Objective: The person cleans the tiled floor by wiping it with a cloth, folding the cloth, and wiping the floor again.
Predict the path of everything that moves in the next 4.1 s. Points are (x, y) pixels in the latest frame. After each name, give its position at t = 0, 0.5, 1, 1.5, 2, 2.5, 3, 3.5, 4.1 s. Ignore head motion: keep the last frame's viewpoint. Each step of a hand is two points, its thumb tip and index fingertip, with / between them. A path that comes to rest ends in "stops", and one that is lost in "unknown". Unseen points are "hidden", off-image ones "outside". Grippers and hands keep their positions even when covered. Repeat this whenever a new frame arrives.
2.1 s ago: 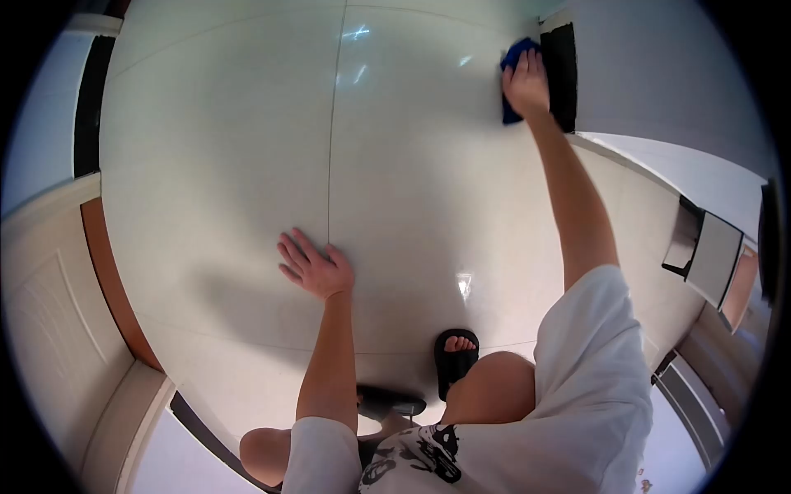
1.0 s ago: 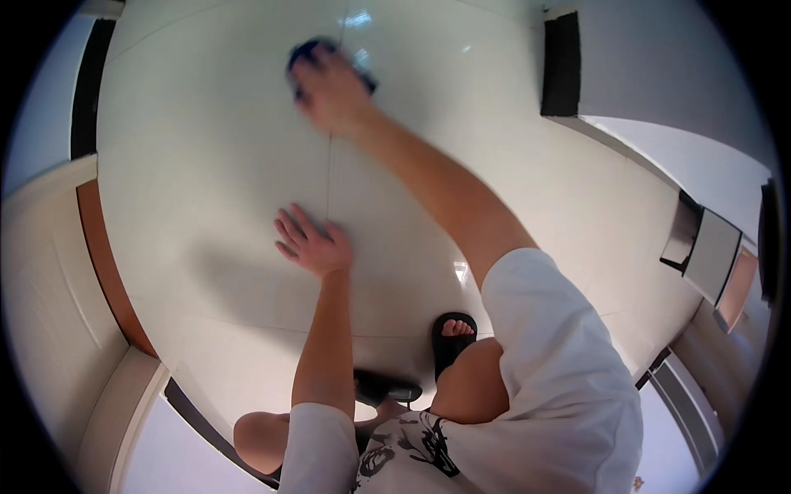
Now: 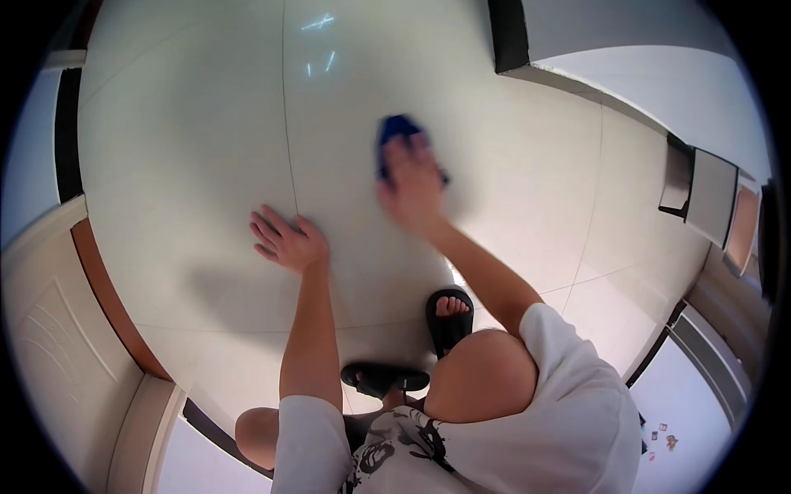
dark blue cloth: (407, 152) (506, 119) (318, 228) (297, 186) (236, 278) (247, 189) (267, 318) (444, 166) (495, 216)
left hand: (297, 216)/(260, 207) (296, 214)/(259, 207) (251, 296)/(229, 298) (288, 340)/(268, 349) stops
right hand: (384, 182)/(392, 144) (487, 119)/(493, 94) (319, 259)/(299, 239) (299, 196)/(274, 180) (247, 296)/(226, 290) (242, 204)/(220, 189) (274, 331)/(257, 331) (433, 168)/(431, 141) (467, 218)/(490, 188)

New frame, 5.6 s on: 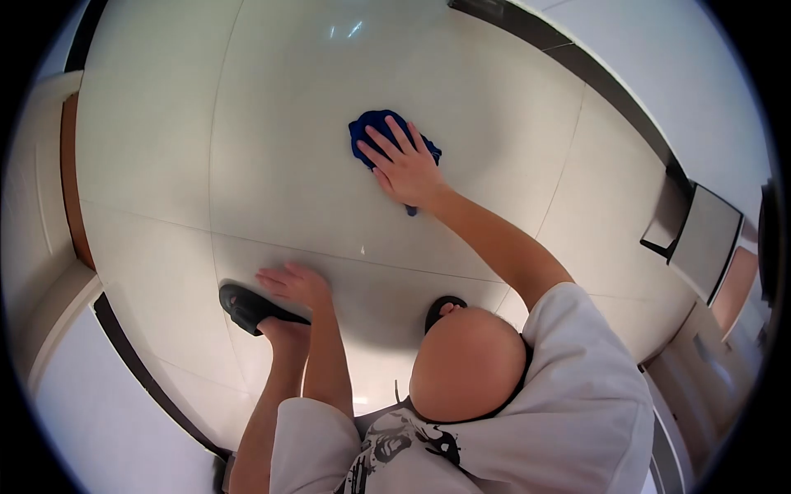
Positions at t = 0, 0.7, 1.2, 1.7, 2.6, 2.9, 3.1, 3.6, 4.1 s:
dark blue cloth: (393, 148) (453, 85) (539, 129) (490, 65) (423, 110) (558, 118) (505, 168) (540, 121) (542, 123)
right hand: (376, 170)/(361, 144) (435, 86)/(440, 57) (524, 120)/(542, 103) (470, 61)/(476, 37) (415, 131)/(405, 105) (541, 116)/(546, 94) (492, 184)/(492, 157) (526, 117)/(537, 96) (530, 111)/(540, 91)

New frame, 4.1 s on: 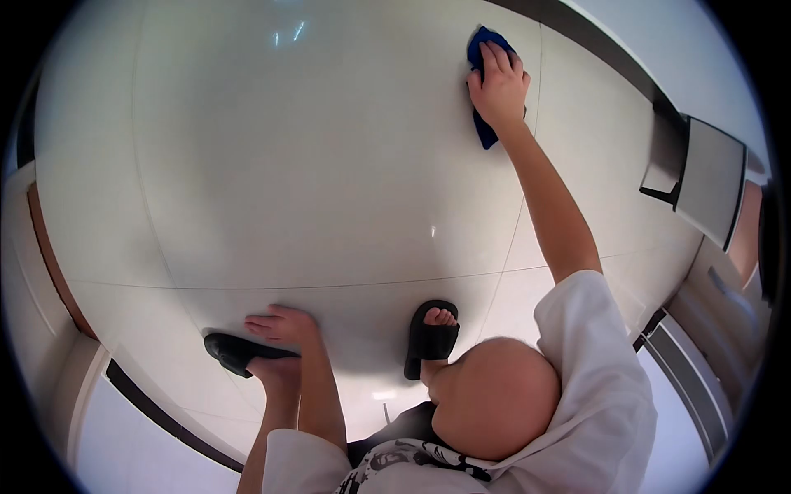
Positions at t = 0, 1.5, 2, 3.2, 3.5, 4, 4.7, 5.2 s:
dark blue cloth: (494, 82) (498, 114) (508, 139) (506, 55) (509, 58) (495, 189) (356, 255) (457, 234)
right hand: (477, 71)/(483, 43) (483, 106)/(484, 77) (494, 151)/(505, 118) (497, 52)/(488, 30) (497, 55)/(489, 32) (480, 200)/(480, 175) (335, 277)/(334, 243) (452, 240)/(458, 210)

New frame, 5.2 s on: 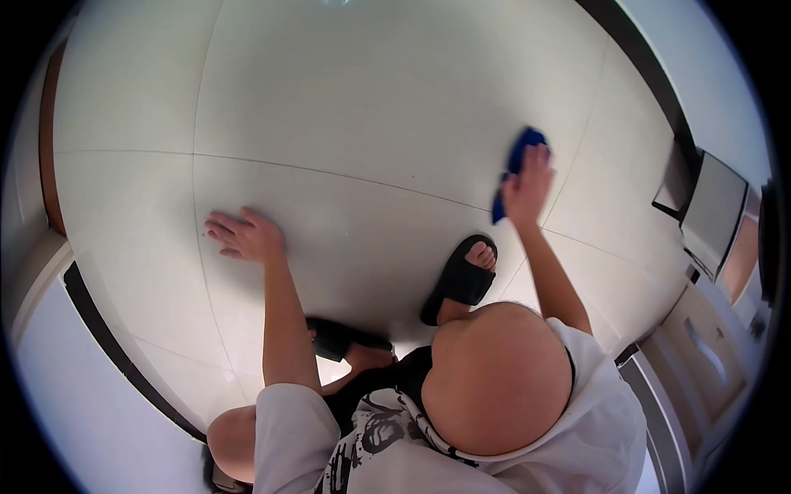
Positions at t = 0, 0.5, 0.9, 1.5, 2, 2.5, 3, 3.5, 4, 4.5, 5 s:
dark blue cloth: (523, 169) (508, 165) (402, 162) (536, 132) (360, 144) (556, 71) (474, 25) (475, 33) (523, 1) (371, 32) outside
right hand: (514, 176)/(531, 145) (492, 167)/(510, 140) (393, 179)/(389, 140) (524, 131)/(539, 105) (362, 170)/(344, 136) (545, 62)/(556, 39) (454, 19)/outside (474, 36)/(461, 8) outside (369, 36)/(347, 18) outside

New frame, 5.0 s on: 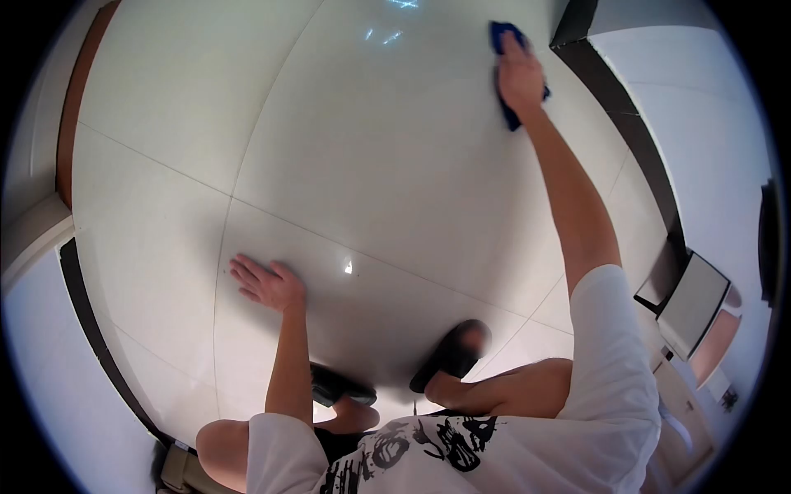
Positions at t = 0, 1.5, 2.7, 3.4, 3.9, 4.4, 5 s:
dark blue cloth: (517, 70) (390, 64) (496, 162) (407, 223) (509, 276) (484, 265) (529, 277)
right hand: (502, 56)/(503, 35) (377, 62)/(367, 36) (491, 160)/(489, 130) (385, 228)/(401, 199) (503, 276)/(524, 255) (470, 261)/(494, 246) (526, 272)/(547, 261)

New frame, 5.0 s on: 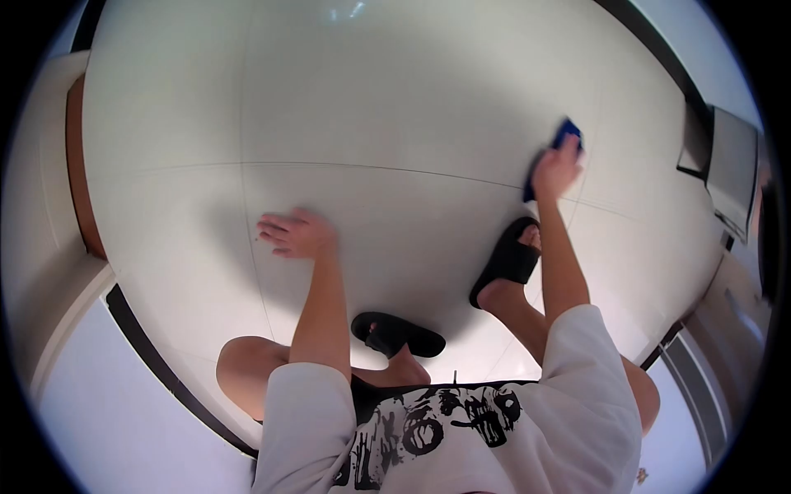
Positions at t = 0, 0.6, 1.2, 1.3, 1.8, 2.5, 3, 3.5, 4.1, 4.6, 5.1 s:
dark blue cloth: (556, 154) (379, 124) (244, 163) (240, 168) (371, 52) (279, 119) (389, 17) (237, 135) (423, 111) (434, 104) (436, 106)
left hand: (292, 207)/(260, 218) (286, 211)/(256, 220) (256, 294)/(250, 308) stops
right hand: (551, 150)/(568, 133) (355, 137)/(367, 101) (227, 184)/(221, 152) (225, 185)/(214, 155) (356, 47)/(357, 17) (266, 125)/(247, 104) (371, 10)/outside (229, 141)/(211, 130) (431, 127)/(407, 89) (480, 129)/(478, 103) (476, 101)/(478, 95)

